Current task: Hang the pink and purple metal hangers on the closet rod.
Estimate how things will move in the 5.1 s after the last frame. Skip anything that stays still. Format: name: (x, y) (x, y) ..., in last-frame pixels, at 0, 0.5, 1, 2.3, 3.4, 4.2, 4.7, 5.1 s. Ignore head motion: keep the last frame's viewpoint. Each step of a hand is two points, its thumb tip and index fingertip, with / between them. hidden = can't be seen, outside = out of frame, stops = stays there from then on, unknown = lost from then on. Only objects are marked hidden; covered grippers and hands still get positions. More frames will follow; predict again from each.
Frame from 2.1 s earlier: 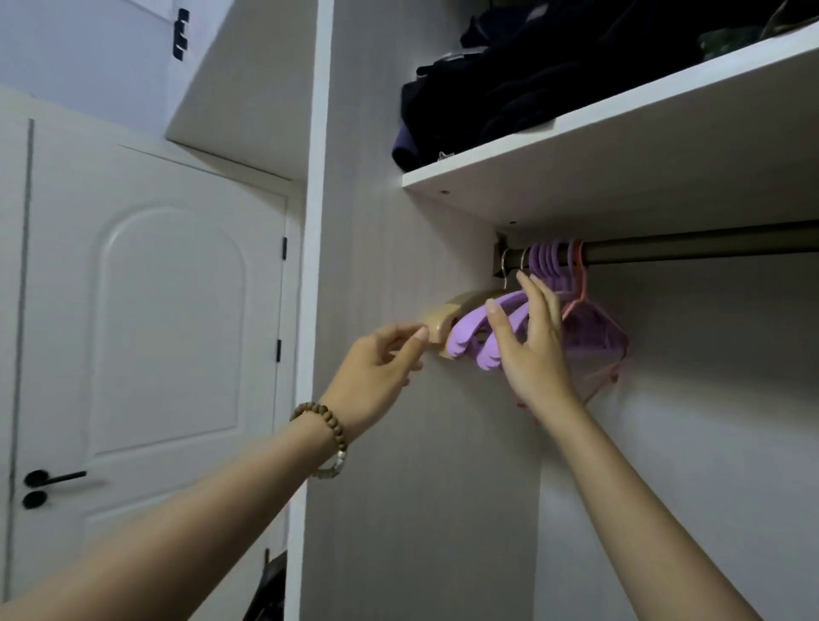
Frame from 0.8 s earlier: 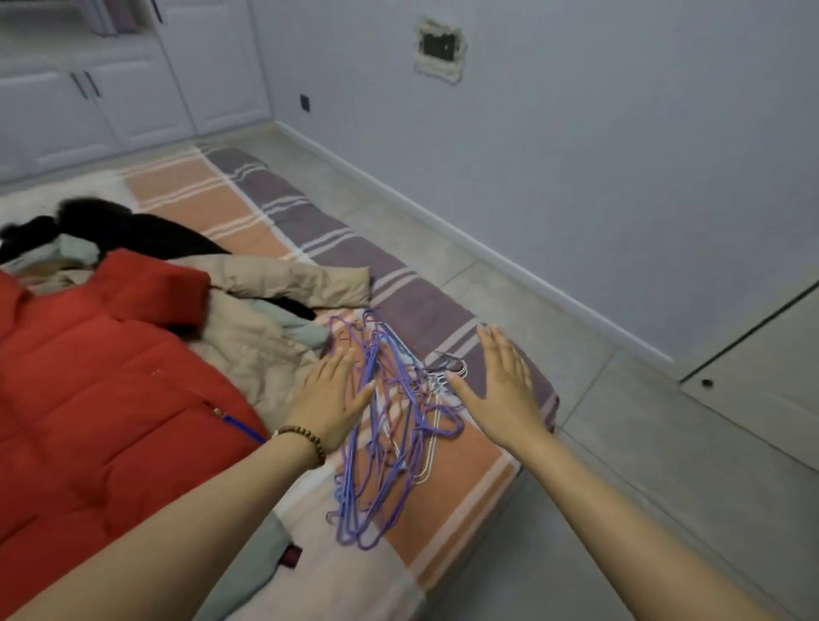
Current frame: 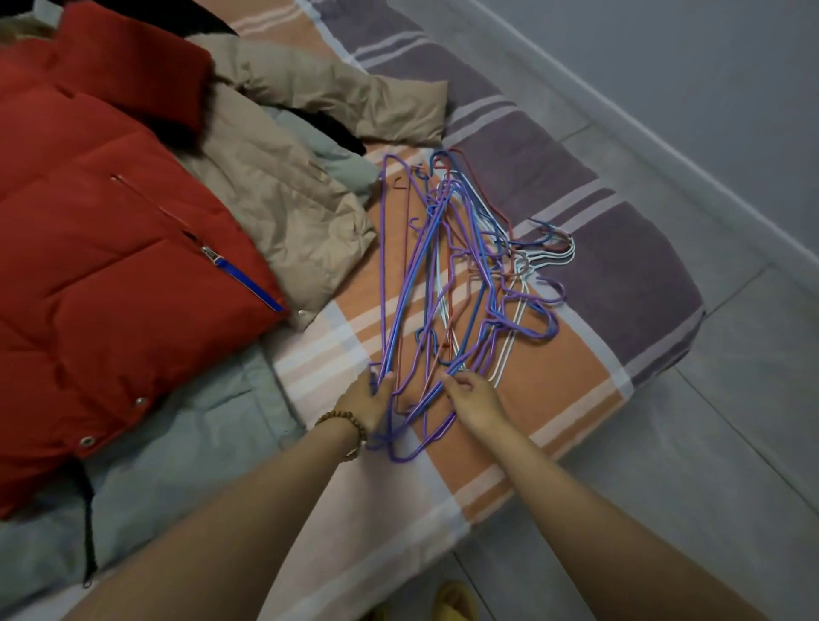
purple wire hanger: (442, 305) (449, 299) (468, 233) hidden hidden hidden hidden hidden
left hand: (392, 371)/(384, 374) (402, 360)/(385, 351) (369, 293)/(384, 302) unknown
right hand: (437, 373)/(442, 380) (442, 370)/(455, 383) (438, 294)/(456, 303) unknown

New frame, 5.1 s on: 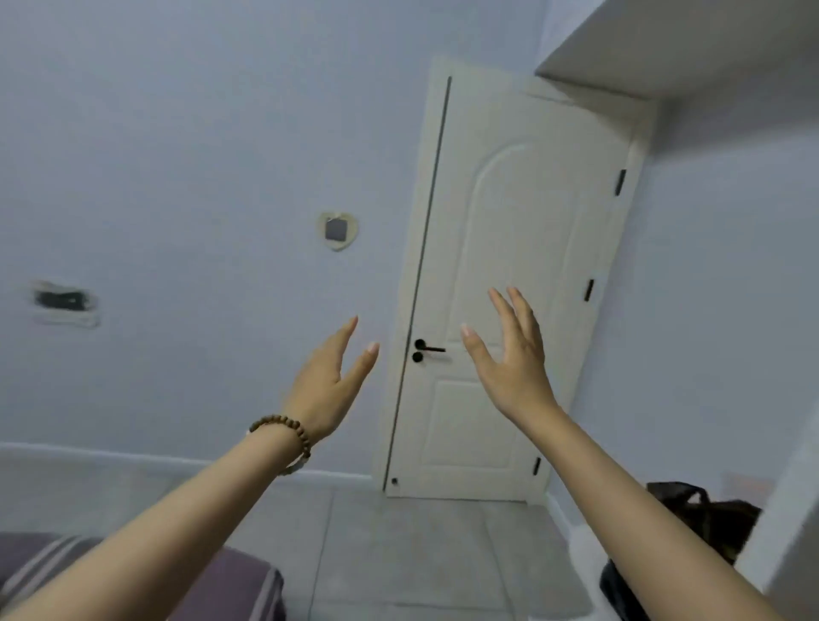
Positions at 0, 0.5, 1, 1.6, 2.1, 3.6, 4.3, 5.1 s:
blue wire hanger: hidden outside outside outside outside (250, 472) outside outside
left hand: (375, 343)/(357, 309) outside outside outside outside (120, 544)/(143, 544) (669, 324)/(688, 351) outside
right hand: (464, 325)/(489, 285) (142, 565)/(179, 506) outside outside outside (162, 510)/(175, 502) (753, 298)/(758, 298) outside

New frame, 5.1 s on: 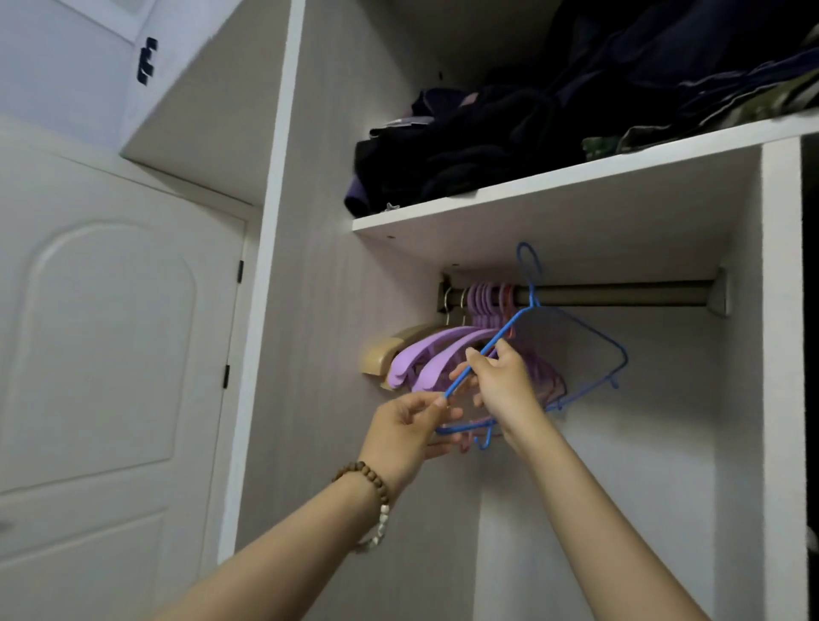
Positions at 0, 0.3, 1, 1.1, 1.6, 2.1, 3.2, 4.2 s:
blue wire hanger: (535, 359) (527, 363) (498, 384) stops
left hand: (445, 398)/(459, 405) (467, 394)/(476, 395) (406, 390)/(412, 396) (365, 377)/(371, 378) outside unknown
right hand: (465, 350)/(471, 347) (484, 351)/(485, 358) (448, 377)/(489, 352) (423, 373)/(468, 342) outside unknown

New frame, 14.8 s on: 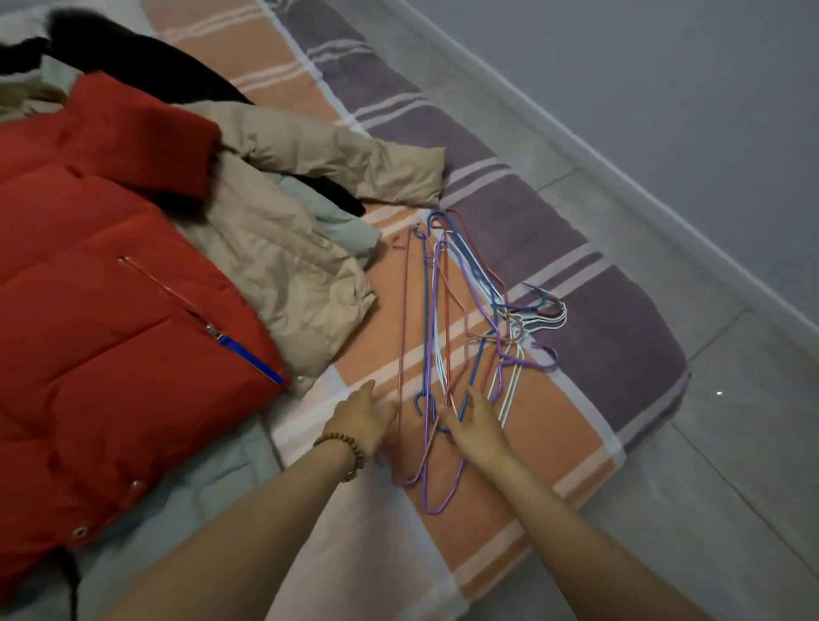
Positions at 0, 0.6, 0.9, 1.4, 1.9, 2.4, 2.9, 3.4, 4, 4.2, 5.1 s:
pink wire hanger: (431, 352) (440, 345) (615, 222) hidden hidden hidden hidden hidden hidden hidden hidden
left hand: (397, 394)/(373, 376) (403, 397)/(413, 405) (459, 306)/(474, 305) unknown
right hand: (434, 405)/(461, 384) (440, 393)/(437, 382) (515, 322)/(535, 316) unknown

